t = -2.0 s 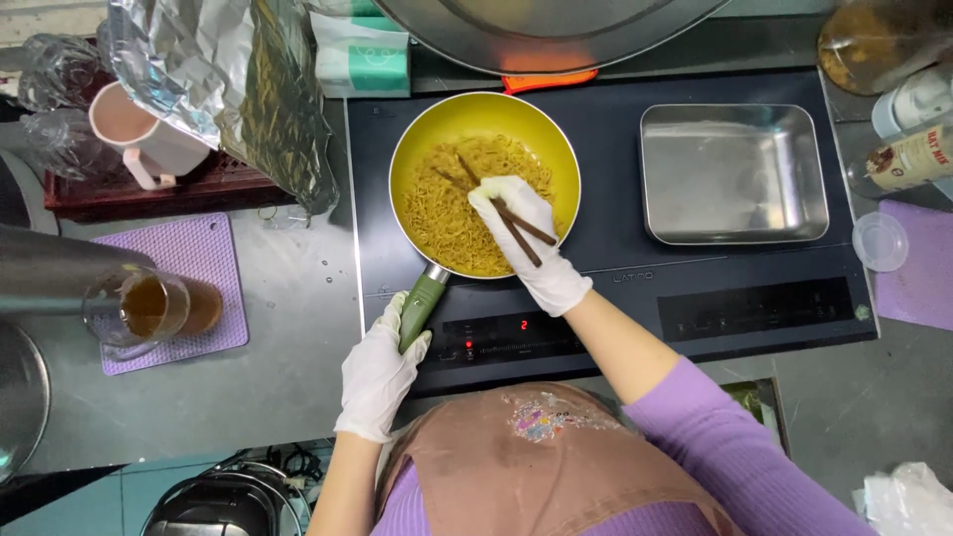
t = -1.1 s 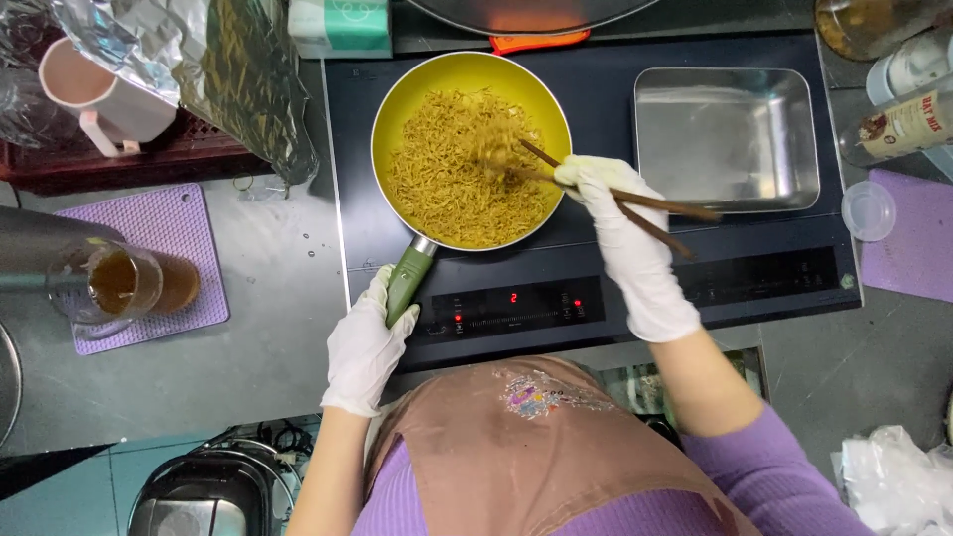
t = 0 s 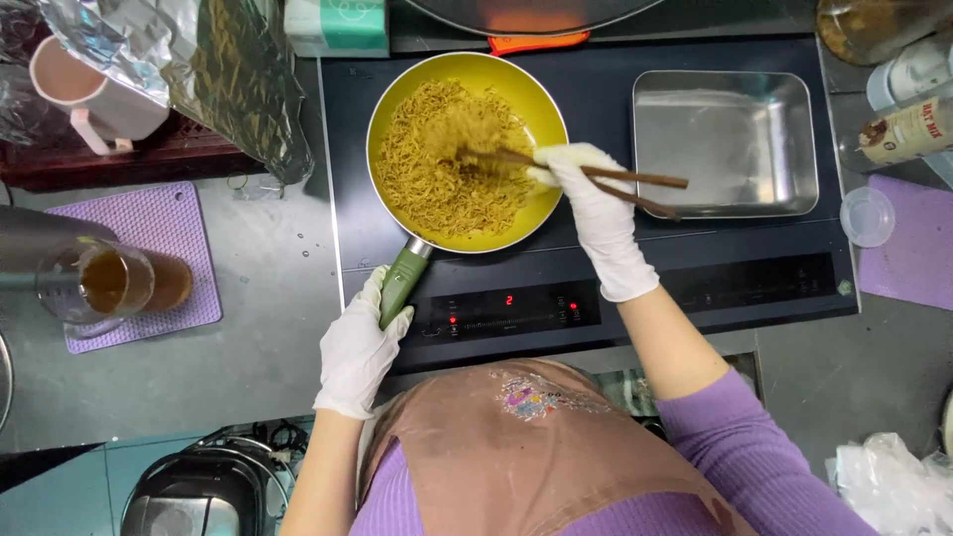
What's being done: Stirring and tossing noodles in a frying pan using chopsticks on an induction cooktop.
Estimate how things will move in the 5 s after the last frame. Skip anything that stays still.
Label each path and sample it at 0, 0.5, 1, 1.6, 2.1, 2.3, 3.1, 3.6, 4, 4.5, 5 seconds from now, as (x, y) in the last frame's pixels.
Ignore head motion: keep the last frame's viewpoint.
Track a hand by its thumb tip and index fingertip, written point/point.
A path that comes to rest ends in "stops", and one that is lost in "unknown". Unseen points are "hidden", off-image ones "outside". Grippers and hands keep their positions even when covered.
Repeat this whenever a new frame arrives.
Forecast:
brown wooden chopsticks: (573, 170) (552, 174) (531, 184) (543, 145) (537, 136) (574, 126) (599, 190) (586, 205) (574, 169) (548, 159) (598, 176)
yellow noodles: (453, 158) (451, 170) (455, 173) (459, 172) (466, 174) (474, 171) (474, 172) (460, 170) (449, 162) (453, 162) (466, 158)
right hand: (539, 157)/(541, 153) (508, 164)/(518, 160) (502, 171)/(515, 160) (509, 128)/(520, 119) (493, 122)/(505, 122) (521, 113)/(537, 114) (563, 185)/(573, 174) (562, 190)/(565, 189) (559, 156)/(567, 144) (535, 144)/(532, 144) (578, 158)/(580, 150)

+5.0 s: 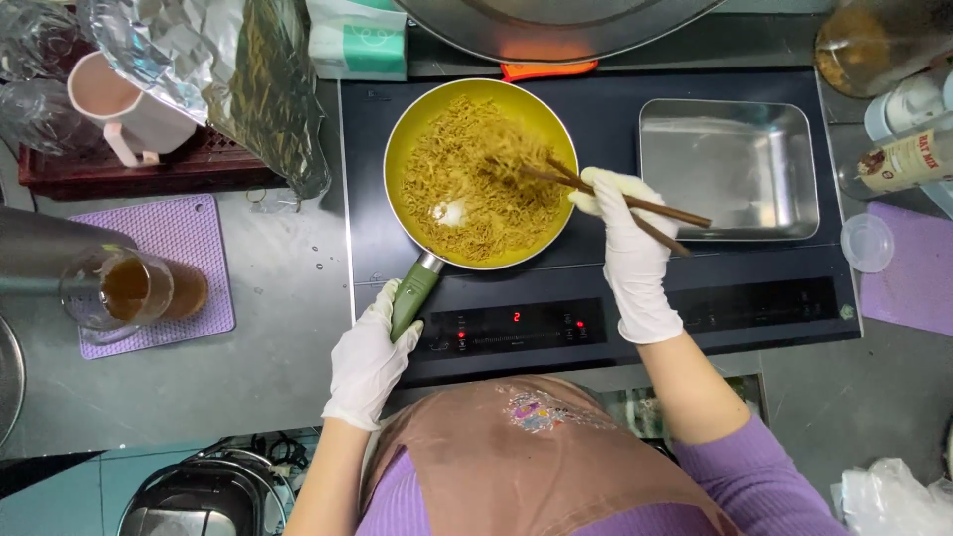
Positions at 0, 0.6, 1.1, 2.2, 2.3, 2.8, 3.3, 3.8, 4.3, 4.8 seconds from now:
brown wooden chopsticks: (608, 195) (544, 181) (519, 182) (552, 233) (548, 239) (544, 167) (581, 174) (557, 202) (613, 221) (623, 203)
right hand: (588, 178)/(590, 170) (531, 165)/(533, 161) (505, 167)/(510, 163) (531, 223)/(541, 209) (532, 227)/(540, 217) (528, 160)/(537, 148) (555, 156)/(562, 150) (524, 189)/(530, 187) (598, 207)/(605, 200) (587, 186)/(601, 180)

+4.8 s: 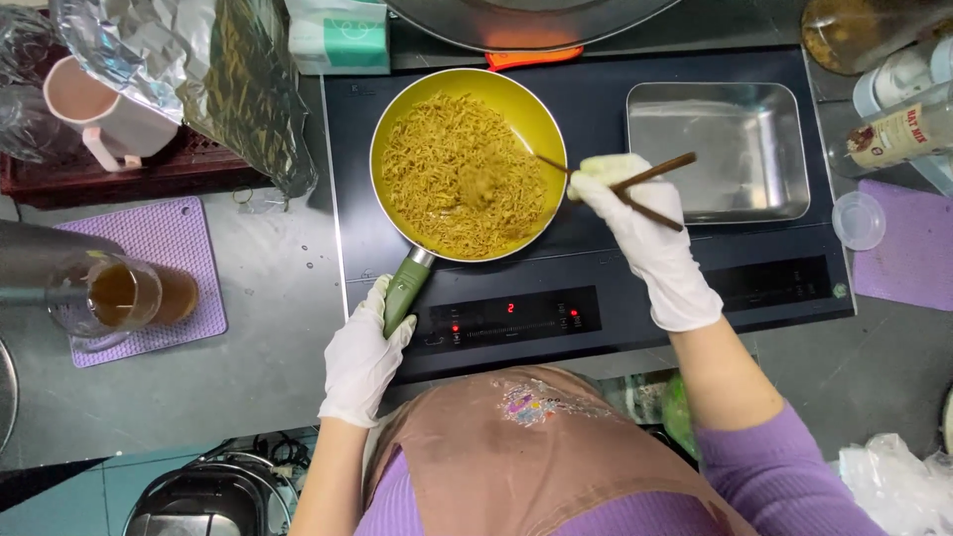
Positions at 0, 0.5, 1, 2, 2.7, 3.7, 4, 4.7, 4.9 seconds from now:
brown wooden chopsticks: (610, 188) (562, 172) (578, 181) (590, 162) (576, 178) (551, 201) (571, 197) (550, 182) (600, 179)
right hand: (573, 172)/(588, 165) (543, 160)/(548, 151) (558, 167)/(559, 161) (565, 145)/(568, 136) (553, 163)/(552, 157) (527, 188)/(540, 175) (548, 181)/(550, 175) (515, 170)/(519, 169) (570, 160)/(576, 153)

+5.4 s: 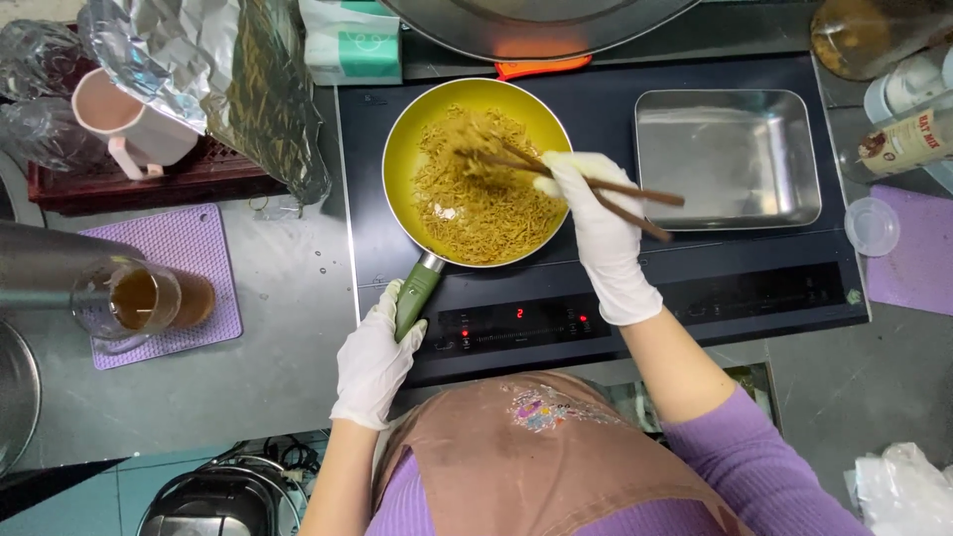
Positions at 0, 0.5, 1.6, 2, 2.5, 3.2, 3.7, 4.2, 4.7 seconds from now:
brown wooden chopsticks: (578, 180) (540, 189) (593, 233) (558, 186) (592, 197) (526, 232) (539, 215) (566, 211) (524, 171)
yellow noodles: (482, 182) (474, 190) (471, 175) (467, 169) (474, 176) (470, 175) (481, 173) (488, 168) (474, 173)
right hand: (545, 164)/(548, 157) (504, 178)/(514, 170) (563, 217)/(572, 210) (526, 176)/(536, 170) (563, 178)/(567, 175) (489, 225)/(495, 215) (527, 218)/(522, 187) (555, 209)/(543, 195) (520, 163)/(524, 149)

